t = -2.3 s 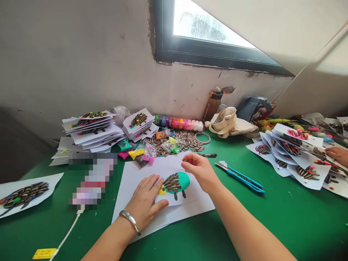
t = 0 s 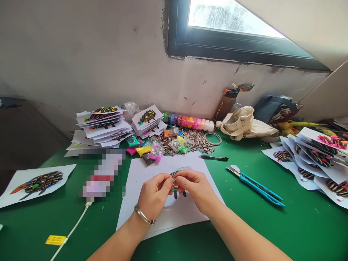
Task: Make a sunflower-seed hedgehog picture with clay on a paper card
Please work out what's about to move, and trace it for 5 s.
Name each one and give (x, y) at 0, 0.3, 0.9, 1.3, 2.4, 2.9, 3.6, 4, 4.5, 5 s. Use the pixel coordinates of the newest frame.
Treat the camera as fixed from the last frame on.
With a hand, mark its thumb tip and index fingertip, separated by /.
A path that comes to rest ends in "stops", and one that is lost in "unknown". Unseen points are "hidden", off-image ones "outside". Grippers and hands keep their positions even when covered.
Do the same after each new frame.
striped sunflower seed: (174, 178) (174, 178) (185, 170) (180, 172) (184, 173) (180, 176) hidden hidden hidden hidden
striped sunflower seed: hidden hidden (164, 169) (164, 169) (166, 170) (166, 171) (168, 173) (174, 179) (185, 177) (183, 175)
left hand: (174, 178)/(175, 183) (174, 179)/(176, 184) (165, 172)/(165, 174) (165, 172)/(165, 174) (165, 173)/(166, 176) (165, 173)/(167, 176) (166, 176)/(169, 176) (171, 182)/(176, 181) (166, 176)/(168, 173) (165, 177)/(167, 173)
right hand: (177, 178)/(174, 182) (176, 179)/(174, 181) (188, 169)/(185, 170) (183, 172)/(181, 174) (187, 174)/(184, 175) (184, 176)/(184, 179) (183, 173)/(179, 174) (177, 180)/(175, 185) (190, 177)/(186, 180) (187, 176)/(184, 177)

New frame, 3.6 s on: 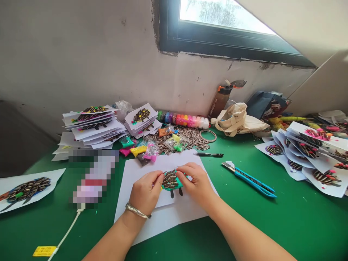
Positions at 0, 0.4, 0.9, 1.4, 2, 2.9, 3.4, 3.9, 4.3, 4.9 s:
striped sunflower seed: (164, 173) (170, 178) (181, 175) (179, 174) (180, 175) (180, 175) (177, 173) (177, 174) (178, 174) (181, 174)
left hand: (162, 176)/(165, 176) (167, 182)/(172, 181) (162, 176)/(164, 172) (161, 177)/(163, 172) (163, 179)/(163, 172) (167, 190)/(168, 175) stops
right hand: (179, 172)/(175, 174) (173, 179)/(171, 185) (186, 175)/(183, 179) (183, 174)/(180, 176) (186, 172)/(184, 177) (185, 176)/(181, 178) (182, 173)/(179, 175) (182, 175)/(177, 174) (184, 176)/(179, 178) (185, 174)/(181, 175)

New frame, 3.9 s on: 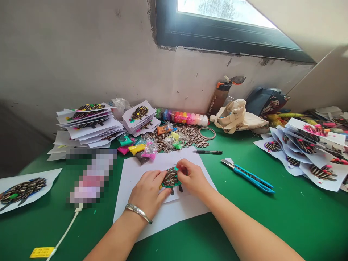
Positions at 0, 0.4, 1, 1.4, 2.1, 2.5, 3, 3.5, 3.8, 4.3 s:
right hand: (182, 173)/(177, 172) (184, 174)/(178, 176) (184, 172)/(180, 173) (184, 172)/(179, 174) (183, 173)/(178, 172) (182, 173)/(180, 178) (181, 177)/(181, 182) (181, 176)/(177, 179) (185, 169)/(179, 170) (193, 151)/(188, 154)

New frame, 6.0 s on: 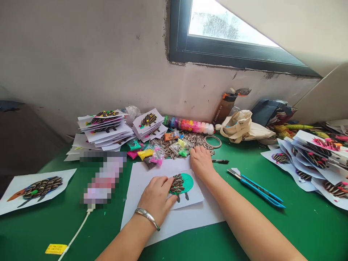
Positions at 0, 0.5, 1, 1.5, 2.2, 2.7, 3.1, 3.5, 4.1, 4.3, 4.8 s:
striped sunflower seed: hidden (193, 178) (186, 183) (186, 184) (187, 185) (185, 183) (184, 182) (184, 182) (184, 184) (184, 184) hidden
right hand: (196, 155)/(193, 155) (197, 179)/(193, 178) (192, 184)/(186, 183) (192, 183)/(187, 185) (193, 183)/(188, 186) (190, 182)/(186, 185) (188, 181)/(186, 189) (189, 183)/(186, 187) (189, 185)/(190, 192) (189, 185)/(189, 191) (205, 153)/(202, 156)

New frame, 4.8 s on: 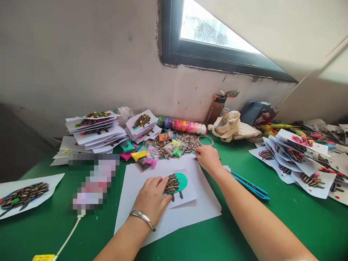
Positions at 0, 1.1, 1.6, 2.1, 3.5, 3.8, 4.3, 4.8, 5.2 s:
striped sunflower seed: (194, 151) (181, 184) (181, 185) (181, 185) (180, 185) (180, 185) hidden hidden hidden
right hand: (199, 153)/(196, 155) (186, 183)/(181, 186) (186, 183)/(181, 187) (186, 183)/(182, 187) (185, 185)/(182, 188) (184, 184)/(181, 187) (197, 165)/(192, 166) (196, 149)/(195, 152) (193, 179)/(187, 180)

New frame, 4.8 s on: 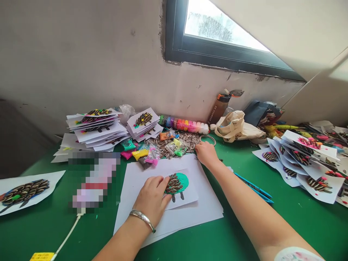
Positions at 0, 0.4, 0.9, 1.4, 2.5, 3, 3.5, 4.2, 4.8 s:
striped sunflower seed: hidden (189, 181) (186, 186) (182, 188) (183, 189) (182, 189) (180, 187) hidden hidden
right hand: (198, 149)/(197, 152) (194, 180)/(189, 181) (191, 187)/(184, 188) (188, 188)/(181, 189) (188, 190)/(184, 194) (182, 191)/(185, 190) (183, 190)/(183, 187) (188, 189)/(186, 188) (188, 186)/(185, 188)

